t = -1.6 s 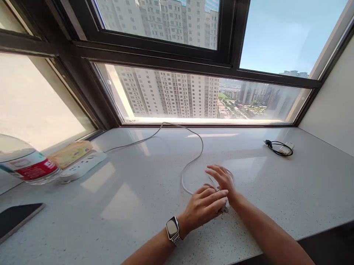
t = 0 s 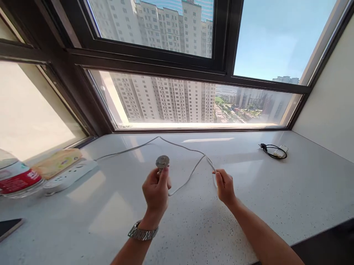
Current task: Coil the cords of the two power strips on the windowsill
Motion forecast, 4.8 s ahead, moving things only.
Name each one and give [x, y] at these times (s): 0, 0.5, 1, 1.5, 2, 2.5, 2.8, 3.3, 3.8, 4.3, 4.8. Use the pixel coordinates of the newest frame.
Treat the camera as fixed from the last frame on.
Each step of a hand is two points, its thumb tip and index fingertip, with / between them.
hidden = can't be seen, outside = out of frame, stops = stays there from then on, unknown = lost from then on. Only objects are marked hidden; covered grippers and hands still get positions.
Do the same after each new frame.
white power strip with blue sockets and grey cord: [71, 177] [72, 177] [71, 176] [73, 175] [136, 170] [142, 169] [142, 170] [143, 169] [142, 169] [148, 168] [171, 172]
left hand: [178, 169]/[177, 174] [203, 182]/[195, 194] [207, 186]/[208, 193] [153, 167]/[153, 188] [32, 178]/[38, 216] unknown
right hand: [218, 173]/[213, 176] [202, 190]/[201, 196] [199, 196]/[203, 203] [202, 190]/[216, 190] [231, 167]/[241, 172] [226, 165]/[238, 172] [224, 164]/[215, 178] [224, 167]/[199, 175] [211, 182]/[200, 188] [207, 185]/[202, 181] [204, 186]/[214, 189]

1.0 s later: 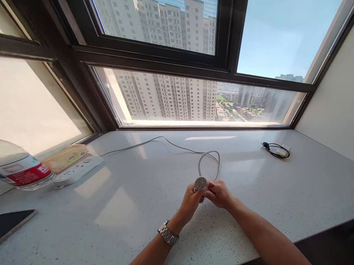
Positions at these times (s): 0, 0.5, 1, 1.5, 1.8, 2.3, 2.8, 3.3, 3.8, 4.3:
white power strip with blue sockets and grey cord: [77, 171] [79, 170] [140, 167] [146, 166] [146, 166] [146, 166] [145, 166] [152, 164] [173, 169] [232, 165]
left hand: [209, 183]/[210, 190] [157, 164]/[157, 184] [44, 171]/[50, 208] unknown
right hand: [201, 192]/[205, 200] [204, 187]/[218, 188] [233, 165]/[243, 170] [228, 163]/[240, 170] [226, 162]/[217, 175] [226, 165]/[201, 173] [214, 180]/[202, 185] [209, 182]/[204, 178] [206, 183]/[215, 186] [212, 185]/[221, 185]

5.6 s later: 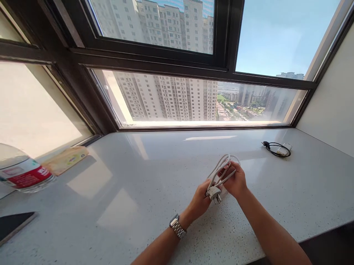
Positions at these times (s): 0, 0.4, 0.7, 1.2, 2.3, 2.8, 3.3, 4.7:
white power strip with blue sockets and grey cord: [224, 177] [223, 192] [231, 190] [230, 193] [203, 218] [198, 228] [202, 220] [200, 222]
left hand: [217, 189]/[217, 194] [222, 192]/[215, 199] [223, 193]/[215, 200] [218, 192]/[213, 195] [206, 171]/[198, 186] [210, 178]/[201, 188] [207, 176]/[194, 189] [206, 175]/[196, 186]
right hand: [230, 162]/[229, 165] [234, 157]/[228, 158] [248, 152]/[245, 154] [248, 152]/[243, 164] [243, 154]/[228, 161] [216, 206]/[221, 218] [254, 167]/[233, 163] [222, 221]/[224, 224]

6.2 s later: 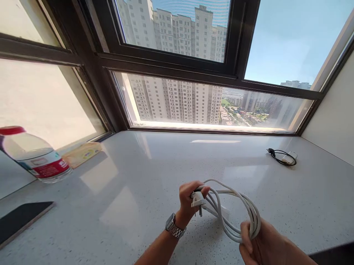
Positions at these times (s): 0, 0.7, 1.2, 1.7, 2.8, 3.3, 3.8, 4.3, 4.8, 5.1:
white power strip with blue sockets and grey cord: [216, 210] [215, 213] [218, 224] [223, 222] [214, 226] [211, 229] [220, 248] [215, 249] [207, 217] [207, 216]
left hand: [209, 186]/[204, 195] [212, 179]/[203, 193] [216, 178]/[205, 191] [218, 182]/[212, 195] [219, 178]/[208, 187] [218, 182]/[210, 187] [217, 184]/[210, 188] [218, 182]/[209, 188] [213, 178]/[206, 188] [215, 176]/[206, 187]
right hand: [245, 215]/[250, 249] [239, 215]/[252, 224] [235, 192]/[240, 202] [238, 170]/[240, 169] [217, 210]/[227, 213] [215, 238]/[217, 232] unknown

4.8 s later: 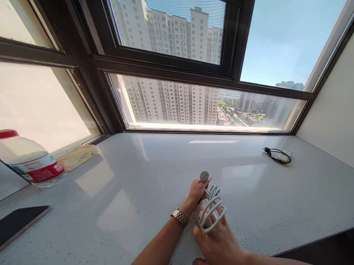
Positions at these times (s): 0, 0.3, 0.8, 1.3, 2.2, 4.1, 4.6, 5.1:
white power strip with blue sockets and grey cord: [206, 216] [205, 214] [226, 201] [258, 193] [296, 193] [256, 181] [308, 183] [316, 187]
cream power strip with black cord: [283, 156] [283, 156] [283, 156] [283, 156] [283, 156] [278, 149] [273, 153] [266, 158]
left hand: [212, 177]/[205, 188] [213, 176]/[204, 187] [219, 189]/[219, 184] [227, 200]/[228, 184] [212, 185]/[219, 183] [213, 201]/[222, 196] [214, 184]/[216, 185] [214, 182]/[216, 184]
right hand: outside/[193, 232] [201, 247]/[198, 225] [231, 215]/[223, 204] [261, 199]/[256, 193] [301, 198]/[297, 195] [287, 135]/[286, 135] unknown

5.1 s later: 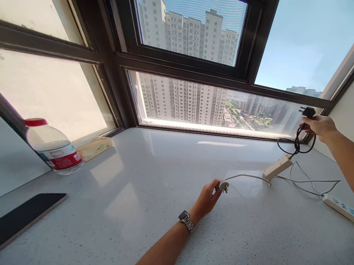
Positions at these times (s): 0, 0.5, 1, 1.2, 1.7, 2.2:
white power strip with blue sockets and grey cord: [339, 206] [343, 208] [342, 208] [335, 203] [333, 202] [249, 175]
cream power strip with black cord: [278, 167] [281, 172] [283, 175] [284, 175] [283, 176] [280, 175]
left hand: [222, 186]/[223, 189] [224, 189]/[224, 191] [224, 191]/[225, 192] stops
right hand: [300, 118]/[304, 120] [288, 131]/[290, 129] [286, 133]/[288, 138] [282, 154]/[287, 154] [297, 163]/[297, 162] [292, 168]/[290, 164]

